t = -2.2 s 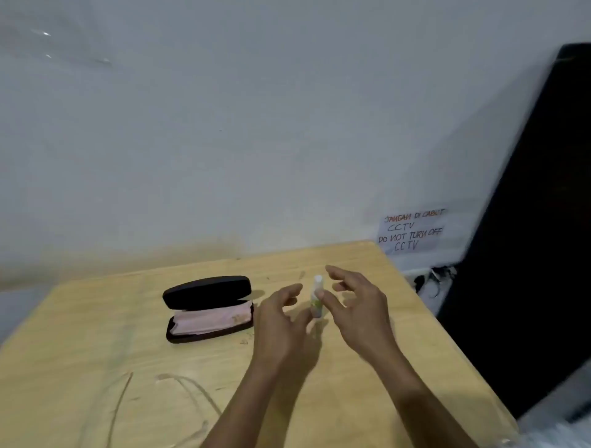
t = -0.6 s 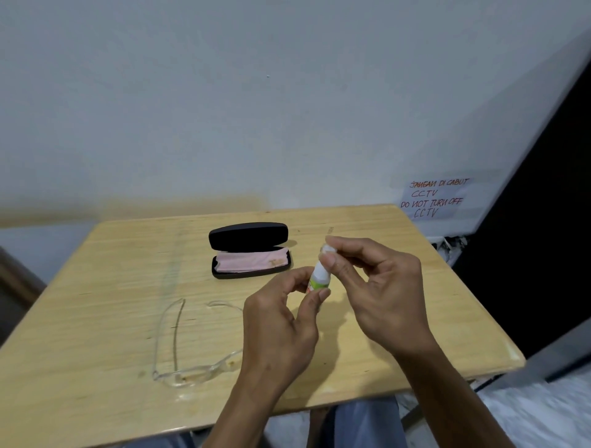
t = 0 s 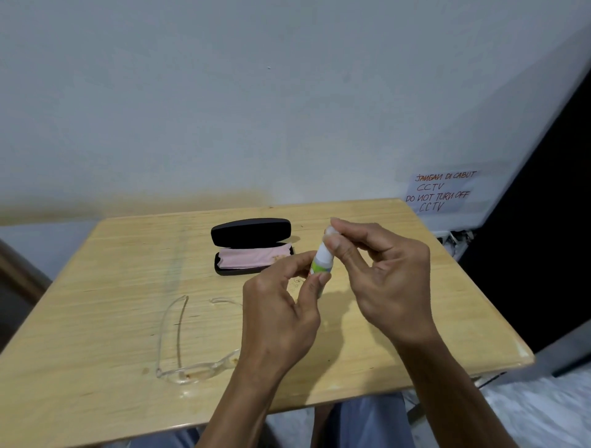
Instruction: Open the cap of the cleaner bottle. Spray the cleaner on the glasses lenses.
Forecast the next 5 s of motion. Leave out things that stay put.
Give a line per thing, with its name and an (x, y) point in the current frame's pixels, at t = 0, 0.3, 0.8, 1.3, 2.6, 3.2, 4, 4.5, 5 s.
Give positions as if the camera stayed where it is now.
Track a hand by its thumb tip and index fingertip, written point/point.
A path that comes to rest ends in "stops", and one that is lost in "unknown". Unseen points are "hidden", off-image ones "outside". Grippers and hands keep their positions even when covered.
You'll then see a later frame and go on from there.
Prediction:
small white spray bottle with green label: (322, 261) (314, 283) (307, 265) (316, 265) (314, 320) (305, 313) (286, 280) (292, 293) (280, 265)
small clear bottle cap: (331, 233) (362, 204) (383, 256) (377, 279) (366, 287) hidden hidden hidden hidden
clear-framed glasses: (205, 368) (205, 368) (205, 368) (205, 368) (228, 353) (240, 317) (228, 276) (236, 261) (240, 256)
left hand: (325, 275)/(325, 255) (317, 290)/(316, 274) (311, 275)/(308, 260) (320, 273)/(317, 258) (218, 366)/(216, 354) (215, 327)/(214, 337) (201, 288)/(203, 279) (211, 267)/(211, 267) (213, 257)/(215, 259)
right hand: (331, 240)/(333, 222) (368, 203)/(373, 188) (385, 254)/(387, 250) (370, 275)/(375, 275) (317, 278)/(303, 272) (306, 280)/(292, 255) (279, 276)/(272, 232) (294, 256)/(273, 221) (257, 239)/(251, 200)

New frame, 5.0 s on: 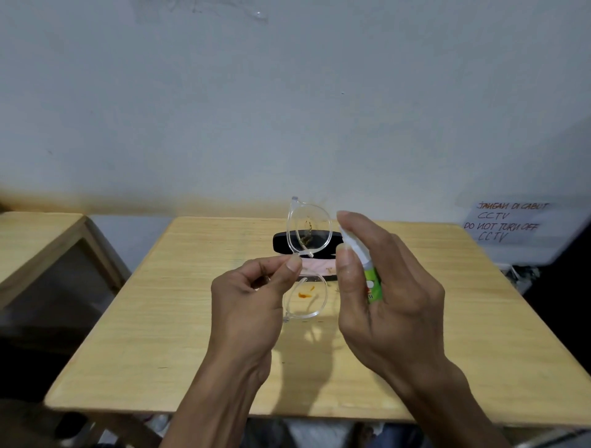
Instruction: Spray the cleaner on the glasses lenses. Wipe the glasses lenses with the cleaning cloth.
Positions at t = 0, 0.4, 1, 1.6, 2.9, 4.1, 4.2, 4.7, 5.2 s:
small white spray bottle with green label: (368, 272) (368, 269) (349, 320) (368, 304) (362, 267) (408, 270) (407, 271) (410, 263) (410, 263)
clear-framed glasses: (306, 262) (306, 262) (297, 238) (298, 239) (311, 255) (271, 274) (268, 276) (249, 280) (224, 281)
left hand: (298, 259)/(297, 262) (299, 259)/(299, 262) (293, 241)/(293, 239) (289, 238)/(291, 236) (304, 256)/(306, 254) (265, 270)/(260, 268) (261, 272)/(255, 271) (242, 279)/(241, 281) (219, 283)/(215, 281)
right hand: (350, 247)/(346, 212) (351, 241)/(347, 212) (331, 291)/(320, 267) (357, 271)/(338, 260) (356, 230)/(347, 222) (407, 257)/(417, 244) (407, 259)/(416, 246) (347, 260)/(348, 251) (327, 256)/(333, 251)

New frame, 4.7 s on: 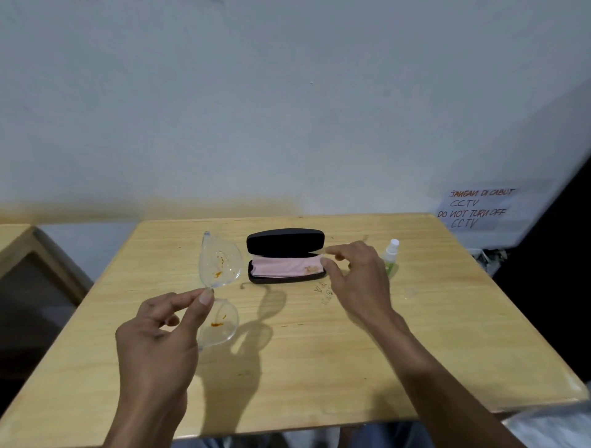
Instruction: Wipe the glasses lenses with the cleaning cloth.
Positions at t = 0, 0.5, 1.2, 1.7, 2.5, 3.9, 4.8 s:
clear-framed glasses: (218, 292) (191, 295) (192, 292) (252, 302) (278, 324) (279, 317) (281, 316)
pink cleaning cloth: (286, 267) (286, 267) (280, 262) (285, 254) (288, 285) (293, 279) (301, 280)
left hand: (210, 291)/(209, 293) (185, 296)/(180, 295) (186, 294)/(182, 291) (248, 298)/(247, 294) (277, 302)/(278, 306) (280, 306)/(279, 312) (281, 302)/(278, 316)
right hand: (325, 258)/(325, 249) (304, 255)/(310, 249) (298, 252)/(300, 256) (296, 234)/(300, 243) (290, 287)/(290, 259) (292, 281)/(293, 267) (300, 282)/(304, 269)

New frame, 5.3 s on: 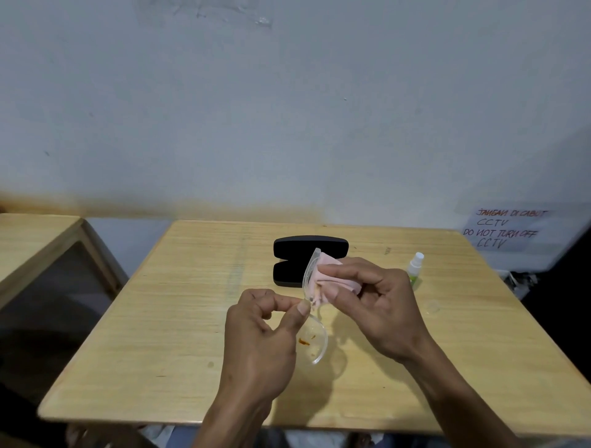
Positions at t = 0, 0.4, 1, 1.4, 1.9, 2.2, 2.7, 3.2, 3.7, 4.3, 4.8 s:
clear-framed glasses: (312, 312) (316, 311) (314, 310) (315, 309) (321, 310) (319, 309) (317, 306) (308, 299) (307, 287) (307, 268) (303, 244)
pink cleaning cloth: (331, 278) (324, 273) (322, 272) (321, 271) (325, 268) (327, 268) (324, 263) (325, 271) (326, 259) (339, 241) (324, 271)
left hand: (309, 298)/(308, 307) (314, 299)/(309, 310) (313, 294)/(309, 307) (312, 294)/(305, 305) (317, 298)/(312, 305) (318, 298)/(315, 305) (313, 293)/(310, 298) (306, 283)/(302, 292) (300, 278)/(300, 286) (302, 265)/(298, 272) (299, 248)/(297, 253)
right hand: (326, 288)/(322, 271) (320, 284)/(322, 264) (317, 289)/(319, 270) (312, 287)/(316, 272) (312, 280)/(321, 267) (318, 274)/(327, 267) (312, 263)/(322, 258) (315, 284)/(324, 274) (319, 255)/(325, 250) (336, 230)/(343, 229) (308, 284)/(318, 280)

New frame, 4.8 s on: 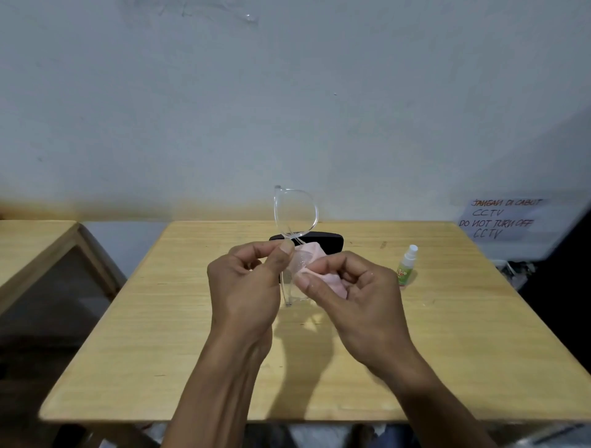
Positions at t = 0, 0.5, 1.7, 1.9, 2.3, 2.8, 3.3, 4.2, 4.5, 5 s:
clear-framed glasses: (295, 240) (288, 241) (290, 248) (291, 247) (289, 246) (302, 246) (291, 243) (295, 246) (305, 248) (297, 248)
pink cleaning cloth: (315, 266) (309, 273) (310, 286) (308, 286) (314, 287) (316, 278) (320, 285) stops
left hand: (290, 244)/(289, 249) (287, 237)/(284, 251) (291, 248)/(292, 264) (290, 253)/(292, 259) (287, 247)/(287, 254) (301, 251)/(303, 260) (290, 242)/(289, 253) (295, 244)/(293, 255) (305, 249)/(306, 264) (300, 252)/(299, 256)
right hand: (300, 279)/(309, 275) (304, 281)/(306, 279) (299, 278)/(302, 264) (293, 280)/(298, 265) (309, 282)/(314, 271) (299, 274)/(310, 266) (315, 276)/(324, 270) (314, 281)/(328, 277) (310, 267)/(327, 265) (308, 275)/(324, 270)

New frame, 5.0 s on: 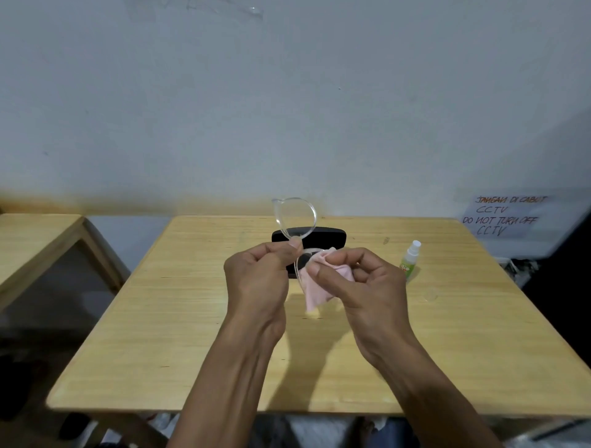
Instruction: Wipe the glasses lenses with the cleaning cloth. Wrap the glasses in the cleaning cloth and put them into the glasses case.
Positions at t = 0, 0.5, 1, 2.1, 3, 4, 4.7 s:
clear-framed glasses: (300, 242) (297, 243) (293, 249) (235, 339) (226, 333) stops
pink cleaning cloth: (323, 279) (324, 283) (328, 283) (383, 315) (343, 320) (343, 329) (327, 327)
left hand: (302, 245)/(302, 250) (297, 245)/(294, 251) (290, 245)/(287, 258) (229, 322)/(228, 320) (265, 321)/(255, 304) (327, 301)/(324, 310) (317, 287)/(308, 307)
right hand: (310, 269)/(326, 264) (313, 288)/(325, 277) (320, 275)/(333, 272) (381, 303)/(395, 293) (352, 307)/(352, 302) (341, 302)/(342, 318) (326, 296)/(317, 294)

